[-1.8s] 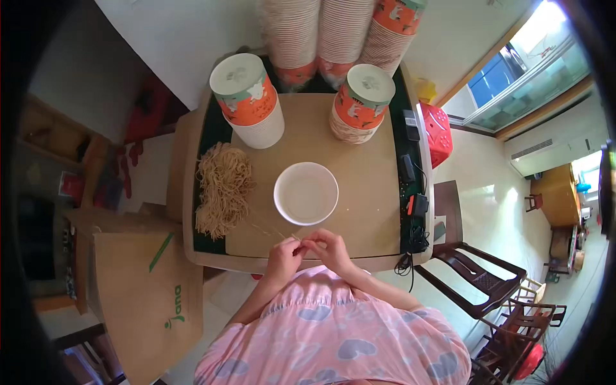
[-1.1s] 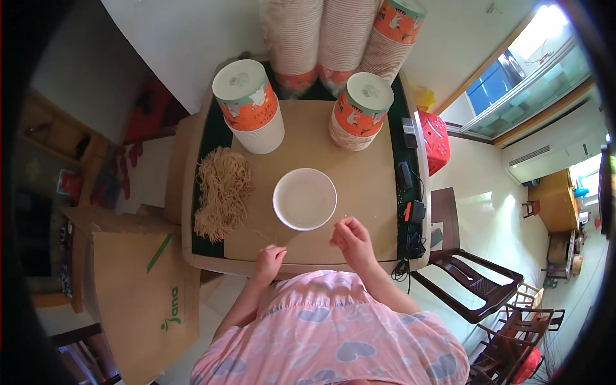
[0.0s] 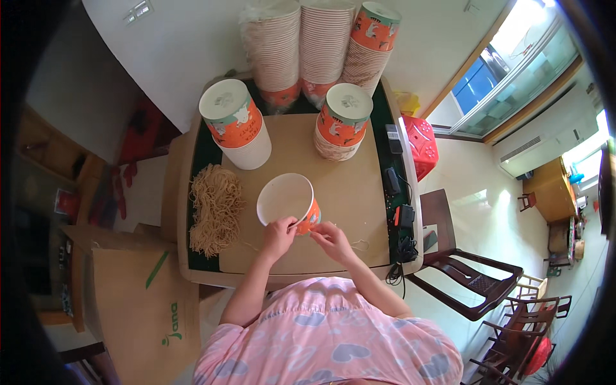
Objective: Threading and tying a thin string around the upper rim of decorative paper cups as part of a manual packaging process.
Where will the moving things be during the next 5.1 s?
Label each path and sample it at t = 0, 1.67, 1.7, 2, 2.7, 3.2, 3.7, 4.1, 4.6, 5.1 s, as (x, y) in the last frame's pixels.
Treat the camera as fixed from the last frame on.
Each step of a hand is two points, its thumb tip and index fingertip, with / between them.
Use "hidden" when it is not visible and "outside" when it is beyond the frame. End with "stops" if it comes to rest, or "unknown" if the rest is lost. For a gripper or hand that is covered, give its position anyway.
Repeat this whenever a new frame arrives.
orange and white paper cup: (289, 203) (294, 209) (294, 209) (294, 209) (296, 209) (295, 211) (293, 212) (293, 211) (289, 211) (294, 216)
thin beige string: (335, 241) (324, 226) (324, 227) (321, 226) (320, 223) (326, 230) (326, 229) (326, 230) (321, 233) (312, 237)
left hand: (296, 228)/(296, 223) (317, 222)/(318, 221) (317, 222)/(317, 221) (317, 221)/(317, 222) (315, 212)/(317, 213) (324, 220)/(325, 216) (324, 218)/(323, 217) (323, 218)/(322, 217) (315, 208)/(317, 221) (319, 217)/(315, 223)
right hand: (314, 234)/(313, 234) (331, 224)/(330, 213) (331, 224)/(329, 212) (325, 222)/(322, 205) (322, 222)/(322, 208) (325, 217)/(324, 213) (326, 215)/(325, 208) (327, 213)/(331, 213) (321, 217)/(325, 217) (313, 229)/(317, 227)

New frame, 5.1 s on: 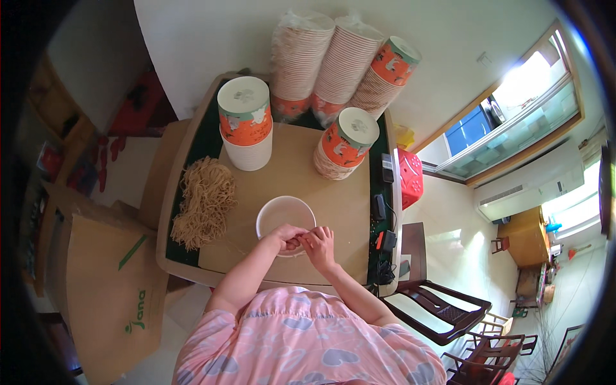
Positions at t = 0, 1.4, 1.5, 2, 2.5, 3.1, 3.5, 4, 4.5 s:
orange and white paper cup: (286, 223) (275, 236) stops
left hand: (308, 230)/(303, 234) (301, 238)/(301, 237) stops

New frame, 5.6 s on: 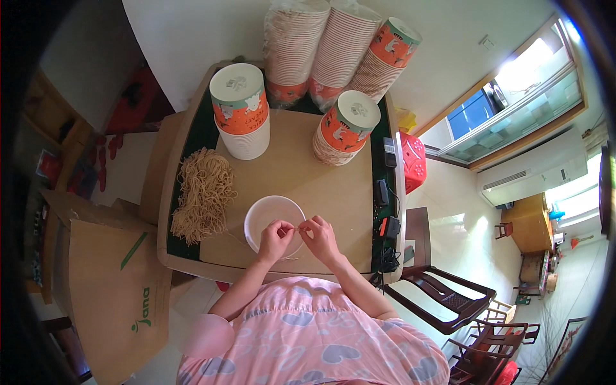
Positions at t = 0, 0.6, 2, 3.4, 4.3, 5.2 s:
left hand: (292, 230)/(291, 229) (293, 231)/(293, 228) (291, 228)/(294, 229) (290, 226)/(291, 227) (290, 224)/(290, 227) (304, 239)/(306, 244)

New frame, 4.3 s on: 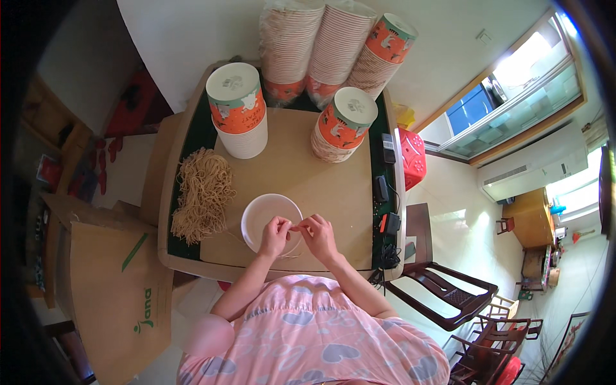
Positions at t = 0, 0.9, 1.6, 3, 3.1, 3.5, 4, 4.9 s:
orange and white paper cup: (271, 223) (269, 223) (306, 205) (296, 194) stops
thin beige string: (292, 247) (301, 237) (282, 228) (294, 225) (295, 225) (295, 224) (295, 225) (298, 221)
left hand: (289, 222)/(289, 225) (303, 237)/(305, 242) (276, 212)/(283, 208) (305, 234)/(307, 233) (305, 234)/(306, 233) (305, 233)/(308, 231) (306, 233)/(301, 234) (296, 223)/(300, 213)
right hand: (300, 227)/(302, 228) (306, 228)/(306, 227) (306, 206)/(303, 197) (311, 236)/(313, 216) (311, 237)/(312, 218) (312, 237)/(313, 222) (307, 239)/(308, 232) (309, 225)/(310, 226)

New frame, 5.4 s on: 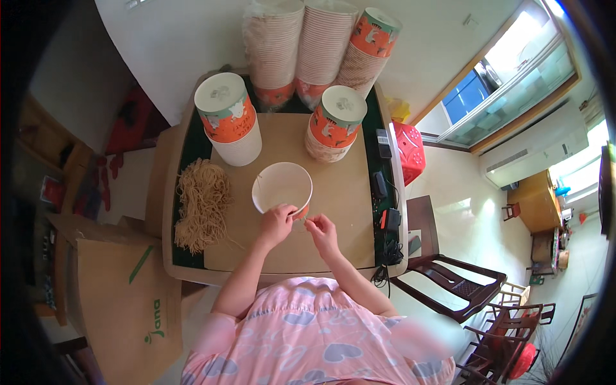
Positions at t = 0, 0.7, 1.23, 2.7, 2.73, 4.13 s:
left hand: (290, 217)/(294, 211) (286, 223)/(297, 211) (287, 223)/(299, 210) (302, 224)/(302, 222) (301, 225)/(301, 222) (301, 230)/(296, 235)
right hand: (307, 222)/(308, 222) (303, 218)/(303, 218) (304, 217)/(304, 218) (307, 221)/(305, 225) (307, 222)/(305, 226) (304, 235)/(303, 233)

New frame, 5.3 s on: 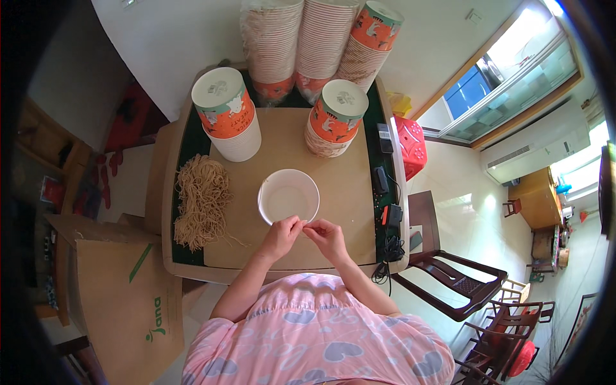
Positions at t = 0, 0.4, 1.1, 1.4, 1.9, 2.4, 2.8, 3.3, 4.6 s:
orange and white paper cup: (289, 197) (289, 197) (288, 198) (285, 192) (280, 195) (287, 195) (287, 195) (286, 202) (293, 216)
thin beige string: (298, 223) (300, 222) (304, 223) (305, 217) (296, 214) (302, 215) (302, 216) (309, 220) (313, 223)
left hand: (303, 222)/(296, 229) (304, 223)/(298, 226) (305, 224)/(304, 219) (295, 219)/(301, 210) (290, 217)/(296, 207) (298, 220)/(304, 210) (298, 219)/(305, 209) (307, 218)/(309, 215) (318, 222)/(316, 214)
right hand: (306, 230)/(306, 228) (308, 228)/(307, 227) (315, 225)/(315, 226) (313, 219)/(315, 219) (304, 215)/(307, 213) (310, 215)/(313, 214) (309, 216)/(311, 214) (313, 217)/(314, 217) (321, 225)/(317, 212)

